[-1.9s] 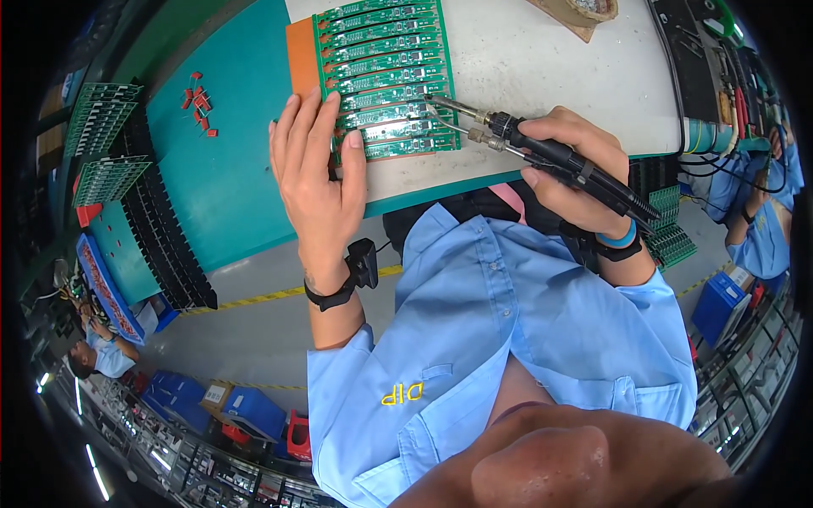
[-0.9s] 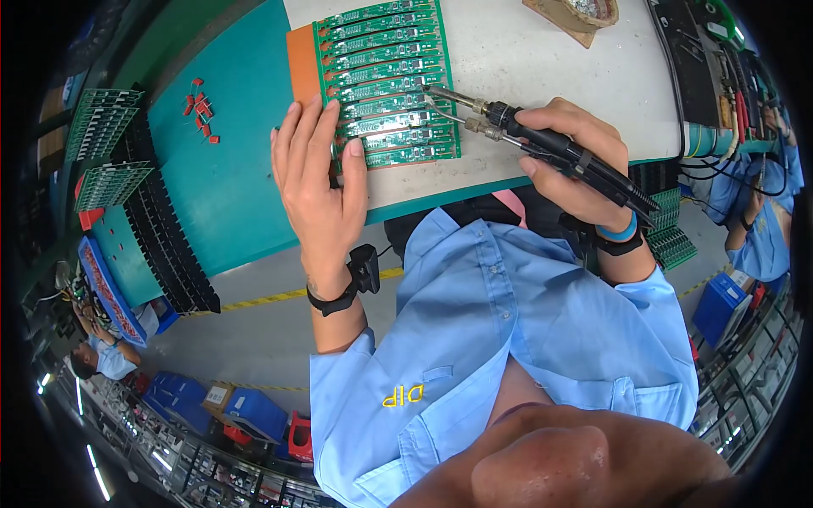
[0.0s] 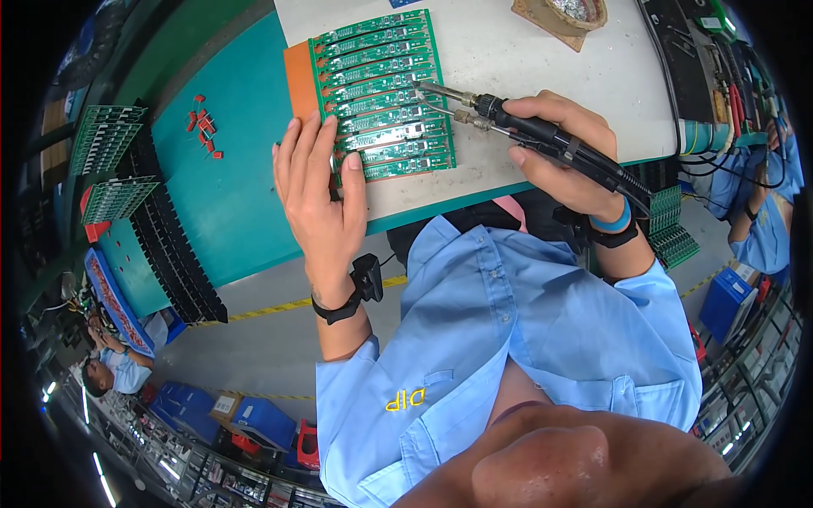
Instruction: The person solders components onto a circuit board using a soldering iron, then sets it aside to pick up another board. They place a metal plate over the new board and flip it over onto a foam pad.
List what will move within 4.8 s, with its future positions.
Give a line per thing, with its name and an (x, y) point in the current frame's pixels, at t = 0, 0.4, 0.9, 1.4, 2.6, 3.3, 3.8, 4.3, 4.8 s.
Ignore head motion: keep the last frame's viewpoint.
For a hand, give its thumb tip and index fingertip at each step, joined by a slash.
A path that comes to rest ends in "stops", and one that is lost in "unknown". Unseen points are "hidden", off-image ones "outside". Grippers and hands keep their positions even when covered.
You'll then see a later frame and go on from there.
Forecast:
black soldering iron: (528, 127) (632, 89) (617, 88) (603, 83) (553, 127) (558, 122) (553, 130) (626, 79) (624, 96)
left hand: (353, 154)/(333, 119) (345, 152)/(328, 118) (302, 139)/(286, 111) (328, 142)/(311, 110) (336, 149)/(313, 122) unknown
right hand: (517, 151)/(509, 103) (588, 97)/(608, 60) (581, 81)/(607, 45) (572, 88)/(591, 52) (538, 148)/(532, 105) (543, 143)/(539, 96) (539, 150)/(536, 107) (611, 95)/(632, 63) (604, 98)/(618, 65)

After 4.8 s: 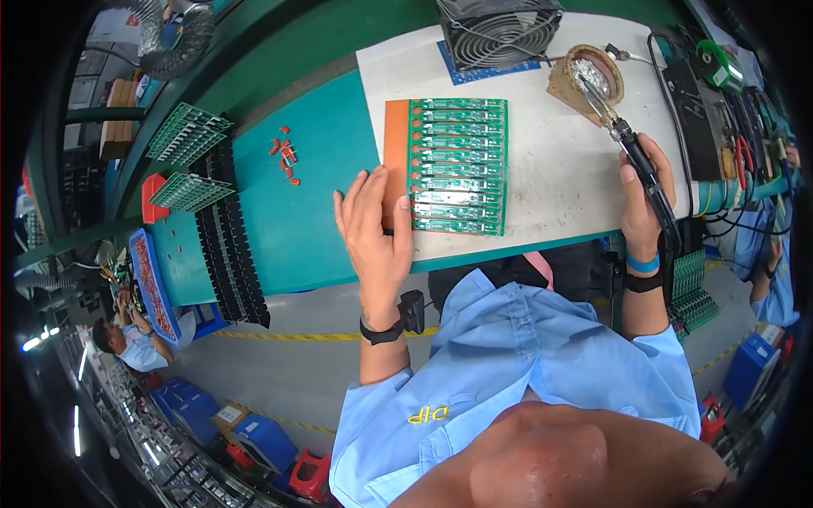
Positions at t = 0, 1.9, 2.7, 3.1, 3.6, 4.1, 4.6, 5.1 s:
black soldering iron: (639, 163) (579, 171) (574, 173) (653, 156) (629, 160) (588, 189) (583, 183) (628, 177)
metal plate with orange foam side: (395, 152) (395, 152) (395, 152) (395, 152) (391, 197) (400, 210) stops
right hand: (621, 166)/(635, 135) (564, 188)/(560, 149) (560, 188)/(557, 150) (621, 159)/(640, 128) (604, 169)/(626, 132) (574, 205)/(577, 162) (567, 197)/(566, 160) (605, 184)/(616, 147)

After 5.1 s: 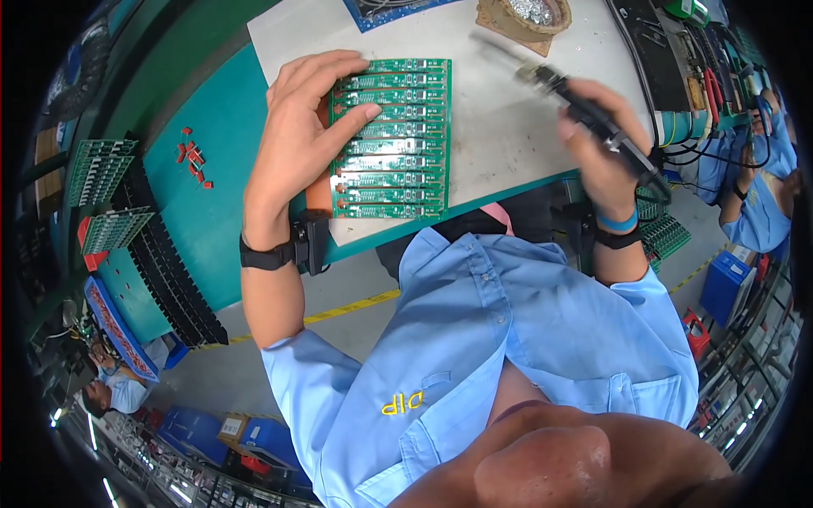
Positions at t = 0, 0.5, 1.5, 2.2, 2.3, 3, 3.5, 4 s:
black soldering iron: (584, 112) (618, 91) (594, 98) (582, 15) (568, 31) stops
green circuit board panel: (391, 137) (391, 131) (173, 61) outside stops
metal plate with orange foam side: (319, 193) (319, 193) (319, 193) (381, 134) (381, 130) (385, 132) stops
left hand: (371, 111)/(363, 69) (362, 99)/(343, 48) (128, 74)/(127, 68) (359, 209)/(352, 164) (365, 201)/(359, 160) (394, 161)/(339, 127) (403, 168)/(349, 131) (405, 166)/(353, 130)
right hand: (559, 122)/(569, 79) (608, 91)/(612, 56) (570, 85)/(583, 56) (601, 49)/(577, 23) (587, 39)/(555, 14) (642, 267)/(644, 270) (621, 267)/(621, 281) (632, 273)/(625, 281)

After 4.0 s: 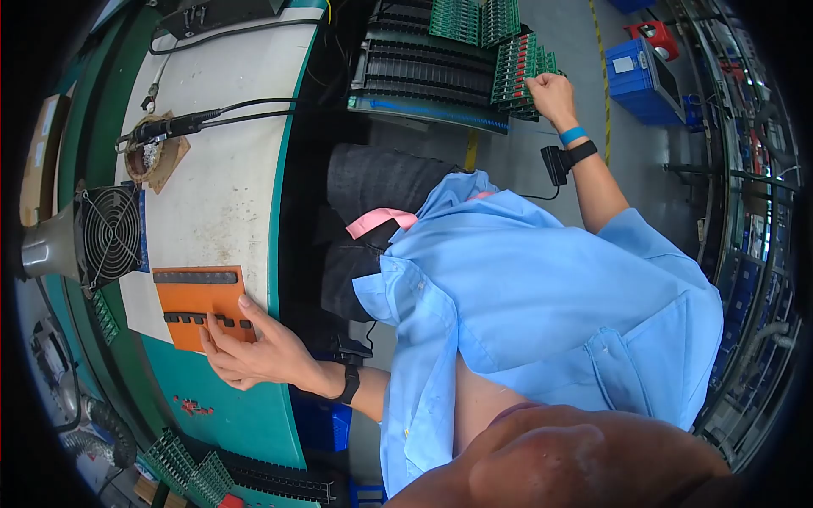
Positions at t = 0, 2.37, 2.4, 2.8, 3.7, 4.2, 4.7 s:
green circuit board panel: (514, 69) (271, 427) (268, 427) (257, 405) (246, 352) (248, 335) (251, 328)
metal plate with orange foam side: (203, 306) (224, 326) (222, 324) (165, 234) (222, 337) (230, 322) (233, 314)
left hand: (243, 291)/(210, 309) (309, 480)/(225, 410) (311, 481)/(222, 414) (293, 464)/(206, 374) (267, 403)/(218, 335) (266, 392)/(219, 307) (285, 383)/(221, 300)
right hand: (527, 77)/(535, 89) (284, 271)/(232, 289) (278, 269)/(227, 287) (197, 168)/(167, 161) (230, 307)/(198, 277) (234, 296)/(205, 267) (245, 285)/(210, 265)

